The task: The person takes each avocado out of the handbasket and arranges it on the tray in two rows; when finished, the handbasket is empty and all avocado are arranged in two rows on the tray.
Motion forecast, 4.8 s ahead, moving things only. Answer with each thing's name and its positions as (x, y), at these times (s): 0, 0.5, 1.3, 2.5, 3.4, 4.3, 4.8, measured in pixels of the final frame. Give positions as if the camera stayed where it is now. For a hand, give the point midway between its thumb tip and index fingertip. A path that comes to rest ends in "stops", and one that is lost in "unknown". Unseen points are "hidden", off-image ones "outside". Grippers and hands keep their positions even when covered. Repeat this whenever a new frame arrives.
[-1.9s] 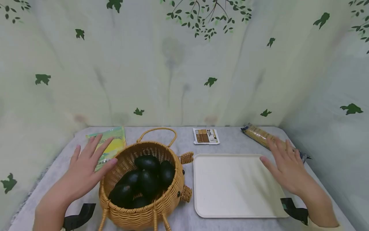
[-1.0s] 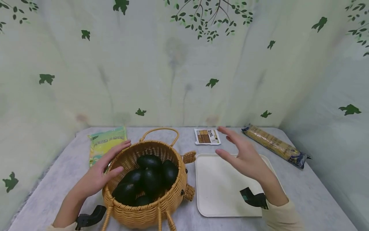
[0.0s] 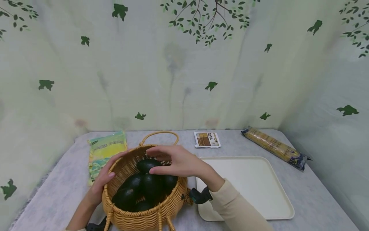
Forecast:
dark green avocado: (152, 187) (152, 187) (152, 190) (150, 188) (151, 179) (174, 167) (183, 166)
right hand: (144, 162) (137, 172) (138, 181) (139, 186) (149, 173) (176, 161) (185, 160)

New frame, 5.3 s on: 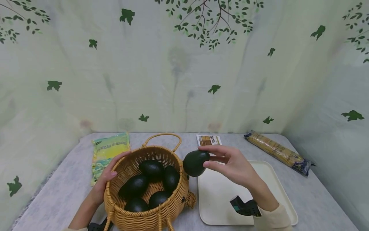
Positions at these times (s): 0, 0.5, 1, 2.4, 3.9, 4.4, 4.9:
dark green avocado: (196, 163) (206, 161) (211, 165) (210, 174) (208, 173) stops
right hand: (197, 157) (205, 154) (207, 157) (203, 167) (200, 166) (203, 165) (204, 168)

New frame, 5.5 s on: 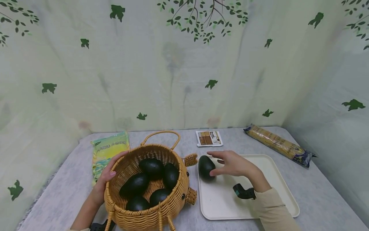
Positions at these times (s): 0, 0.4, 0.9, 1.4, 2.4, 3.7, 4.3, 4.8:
right hand: (203, 162) (201, 153) (191, 150) (177, 150) (149, 162) (136, 165) (127, 168) (129, 172)

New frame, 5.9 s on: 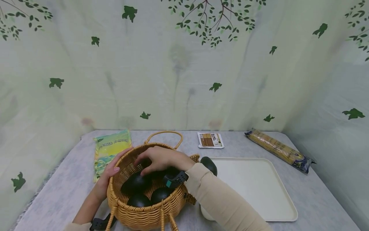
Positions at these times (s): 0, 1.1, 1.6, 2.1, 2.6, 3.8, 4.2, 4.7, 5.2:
dark green avocado: (151, 168) (147, 169) (148, 171) (148, 175) (148, 175) (142, 171) (144, 171) (149, 172) (158, 175)
right hand: (133, 170) (138, 171) (140, 171) (140, 176) (139, 176) (136, 168) (140, 168) (148, 168) (158, 170)

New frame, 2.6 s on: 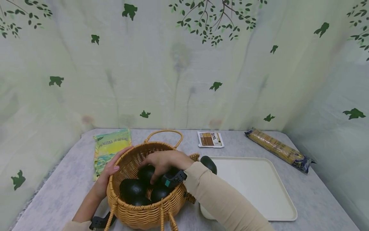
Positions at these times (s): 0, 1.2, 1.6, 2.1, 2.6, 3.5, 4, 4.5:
dark green avocado: (148, 174) (144, 169) (146, 169) (152, 169) (161, 172) (177, 170) (185, 170) (189, 170)
right hand: (139, 175) (136, 167) (140, 167) (147, 167) (157, 169) (173, 166) (177, 167) (179, 168)

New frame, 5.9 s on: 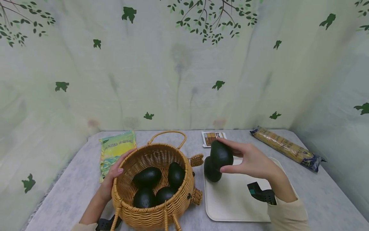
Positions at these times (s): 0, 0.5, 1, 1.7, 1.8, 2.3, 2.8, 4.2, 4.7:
dark green avocado: (221, 155) (228, 155) (231, 160) (230, 165) (230, 165) (230, 167) stops
right hand: (214, 153) (220, 153) (222, 156) (221, 161) (220, 161) (221, 163) (222, 164) (223, 146) (212, 144)

